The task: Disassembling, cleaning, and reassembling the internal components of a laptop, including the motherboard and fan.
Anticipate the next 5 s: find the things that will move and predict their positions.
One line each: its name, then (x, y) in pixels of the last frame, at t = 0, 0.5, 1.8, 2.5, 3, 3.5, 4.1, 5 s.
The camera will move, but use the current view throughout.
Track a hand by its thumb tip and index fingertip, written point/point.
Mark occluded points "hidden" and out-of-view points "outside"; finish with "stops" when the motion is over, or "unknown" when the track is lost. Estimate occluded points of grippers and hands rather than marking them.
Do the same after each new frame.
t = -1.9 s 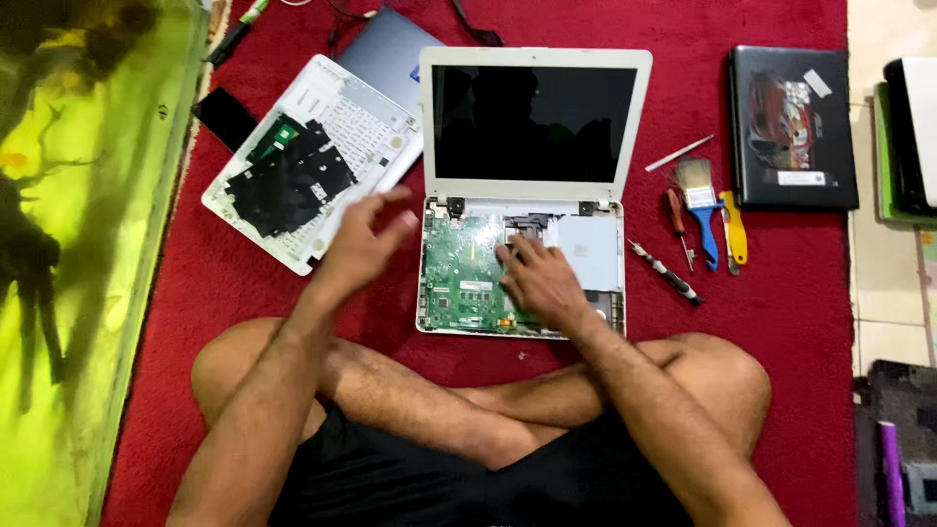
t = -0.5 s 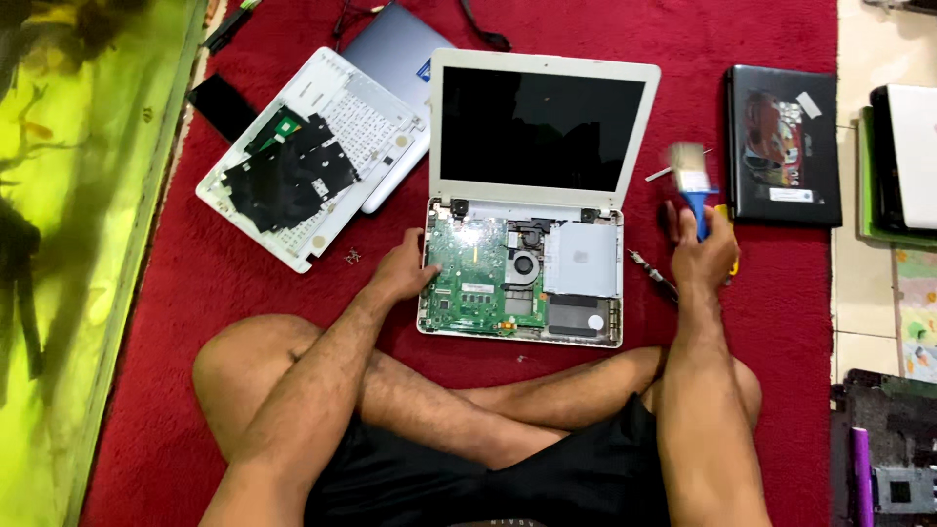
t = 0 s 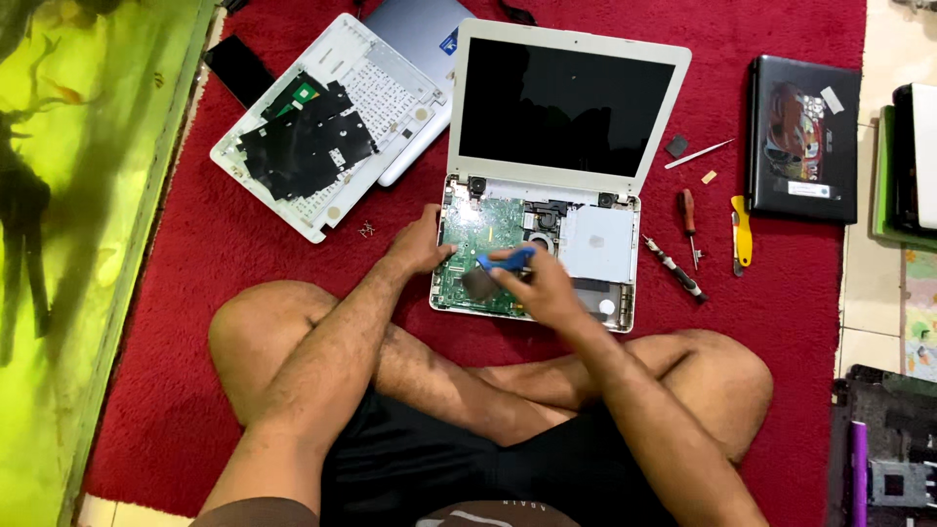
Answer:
blue-handled paintbrush: (498, 269) (482, 242) (570, 181) (524, 190) (548, 154) (580, 158) (584, 175) (593, 206)
left hand: (457, 251)/(439, 211) (450, 247)/(447, 210) (444, 232)/(444, 210) stops
right hand: (496, 272)/(495, 256) (479, 250)/(471, 245) (562, 183)/(561, 174) (518, 199)/(510, 190) (542, 176)/(536, 169) (590, 170)/(575, 165) (575, 188)/(573, 179) (580, 213)/(581, 203)

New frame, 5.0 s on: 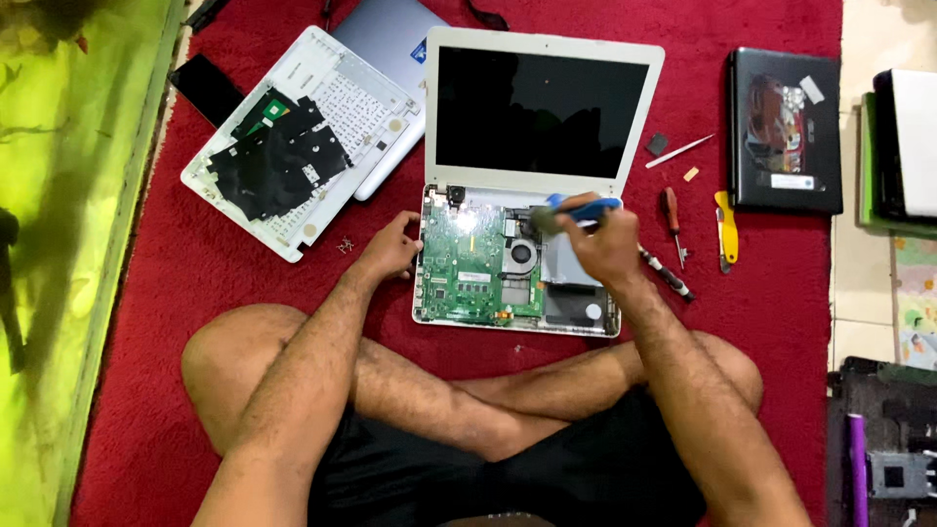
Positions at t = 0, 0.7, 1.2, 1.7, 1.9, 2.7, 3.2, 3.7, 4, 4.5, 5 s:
blue-handled paintbrush: (571, 212) (699, 226) (690, 218) (691, 247) stops
black and silver precision screwdriver: (666, 275) (666, 275) (666, 275) (666, 275) (666, 275) (666, 275) (666, 275) (666, 275) (666, 275) (644, 258) (573, 307)
left hand: (422, 245)/(420, 222) (422, 247)/(419, 219) (433, 260)/(432, 234) (486, 316)/(483, 315) (483, 306)/(481, 301) (472, 305)/(476, 303) (482, 304)/(480, 301) stops
right hand: (561, 219)/(561, 209) (704, 229)/(709, 214) (684, 237)/(713, 206) (503, 326)/(500, 322) (497, 326)/(498, 315) (500, 316)/(480, 311) (507, 320)/(507, 320) (506, 323)/(506, 316) (509, 319)/(507, 315) (639, 273)/(640, 250) (566, 306)/(553, 285)

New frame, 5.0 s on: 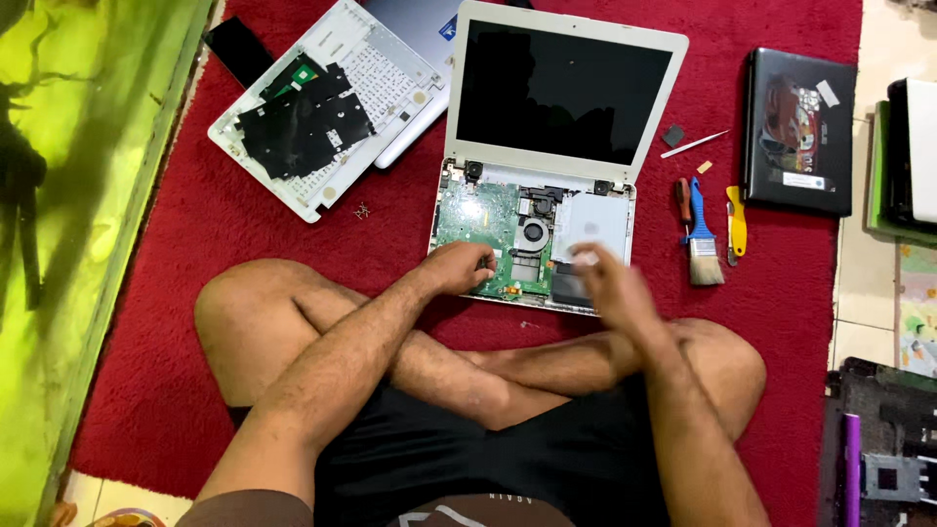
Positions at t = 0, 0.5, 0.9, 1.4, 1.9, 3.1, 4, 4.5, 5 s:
black and silver precision screwdriver: (589, 265) (553, 303) (551, 297) (551, 295) (523, 283) (523, 279) (546, 284) (559, 250) (543, 250)
left hand: (492, 275)/(490, 270) (489, 275)/(488, 272) (490, 274)/(489, 272) (489, 274)/(489, 272) (490, 277)/(490, 273) (502, 313)/(504, 282) (500, 293)/(502, 289) (459, 211)/(449, 222) (429, 196)/(423, 194)
right hand: (578, 276)/(566, 256) (540, 299)/(545, 293) (537, 297)/(543, 294) (537, 297)/(543, 296) (518, 301)/(516, 302) (526, 301)/(516, 288) (536, 291)/(534, 284) (544, 250)/(550, 246) (536, 253)/(541, 251)

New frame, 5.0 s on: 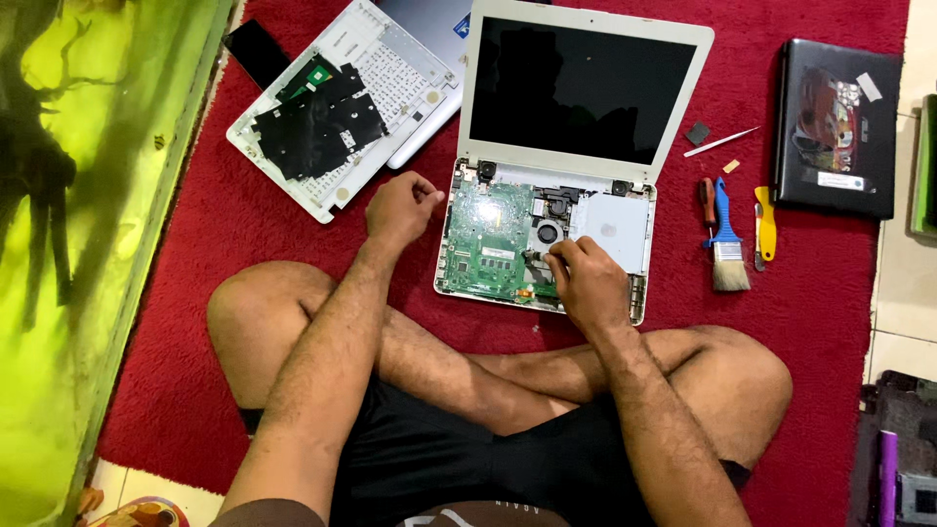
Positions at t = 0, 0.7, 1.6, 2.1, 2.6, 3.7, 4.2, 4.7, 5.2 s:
black and silver precision screwdriver: (550, 259) (525, 239) (527, 236) (537, 238) (595, 223) (572, 212) (564, 204) (580, 208) (585, 213)
left hand: (440, 199)/(434, 197) (396, 200)/(399, 205) (508, 240)/(515, 237) (515, 262)/(519, 255) (515, 233)/(512, 238) (395, 205)/(395, 201) (390, 164)/(395, 171) (531, 217)/(533, 210) (565, 233)/(565, 225)
right hand: (548, 257)/(553, 256) (524, 252)/(520, 249) (537, 234)/(524, 235) (544, 247)/(534, 231) (589, 221)/(594, 215) (584, 217)/(586, 219) (579, 226)/(563, 225) (592, 217)/(574, 203) (585, 221)/(581, 204)

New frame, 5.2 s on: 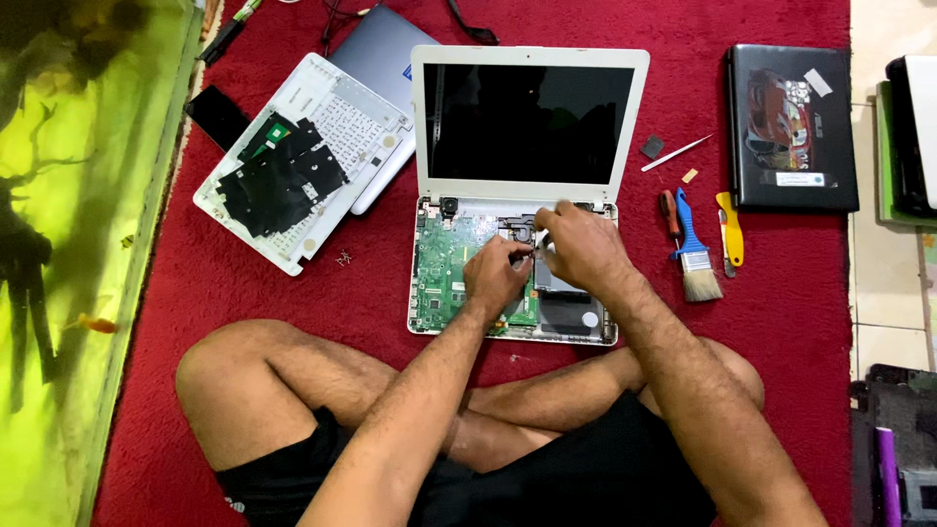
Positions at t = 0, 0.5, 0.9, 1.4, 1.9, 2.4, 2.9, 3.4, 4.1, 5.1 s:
black and silver precision screwdriver: (545, 242) (571, 233) (597, 233) (579, 237) (549, 299) (616, 271) (609, 258) (618, 259) (622, 253) (633, 260)
left hand: (531, 261)/(531, 252) (531, 257)/(530, 252) (534, 257)/(531, 255) (521, 272)/(517, 274) (489, 311)/(492, 313) (514, 280)/(515, 274) (531, 263)/(524, 265) (532, 256)/(529, 254) (360, 243)/(354, 243) (435, 288)/(420, 264)
right hand: (546, 250)/(540, 233) (562, 237)/(572, 220) (599, 218)/(619, 211) (581, 222)/(601, 214) (544, 295)/(555, 290) (635, 237)/(620, 259) (597, 266)/(611, 256) (606, 264)/(615, 262) (603, 258)/(613, 262) (604, 259)/(620, 262)

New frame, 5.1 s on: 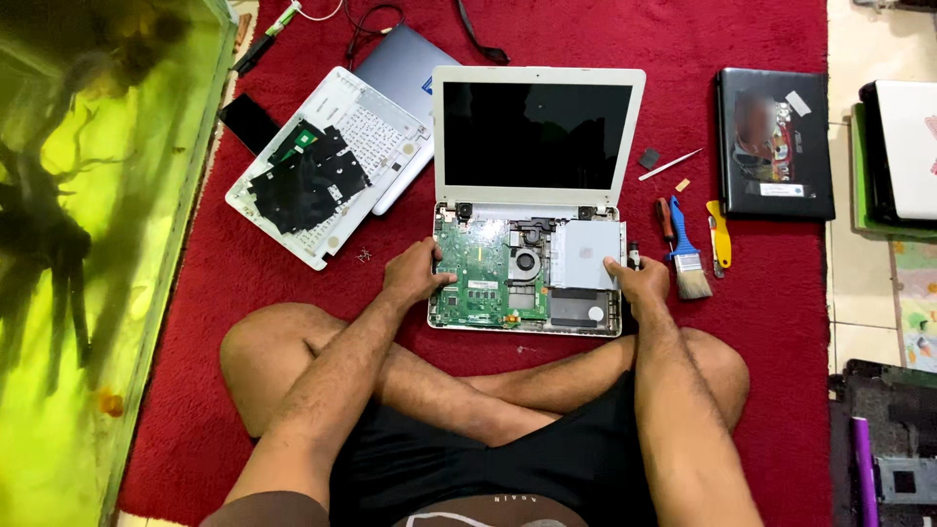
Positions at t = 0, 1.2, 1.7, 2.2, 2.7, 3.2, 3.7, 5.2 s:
black and silver precision screwdriver: (634, 259) (566, 224) (568, 222) (560, 224) (523, 223) (535, 229) (527, 227) (535, 227)
left hand: (453, 281)/(439, 259) (463, 255)/(450, 240) (461, 246)/(450, 240) (460, 245)/(451, 241) (461, 239)/(451, 236) (457, 239)/(448, 236) (458, 241)/(451, 239) (491, 250)/(495, 246)
right hand: (607, 258)/(622, 262) (555, 227)/(551, 226) (554, 226)/(570, 217) (548, 227)/(560, 218) (524, 242)/(517, 231) (545, 234)/(550, 238) (539, 228)/(529, 227) (538, 230)/(531, 218)

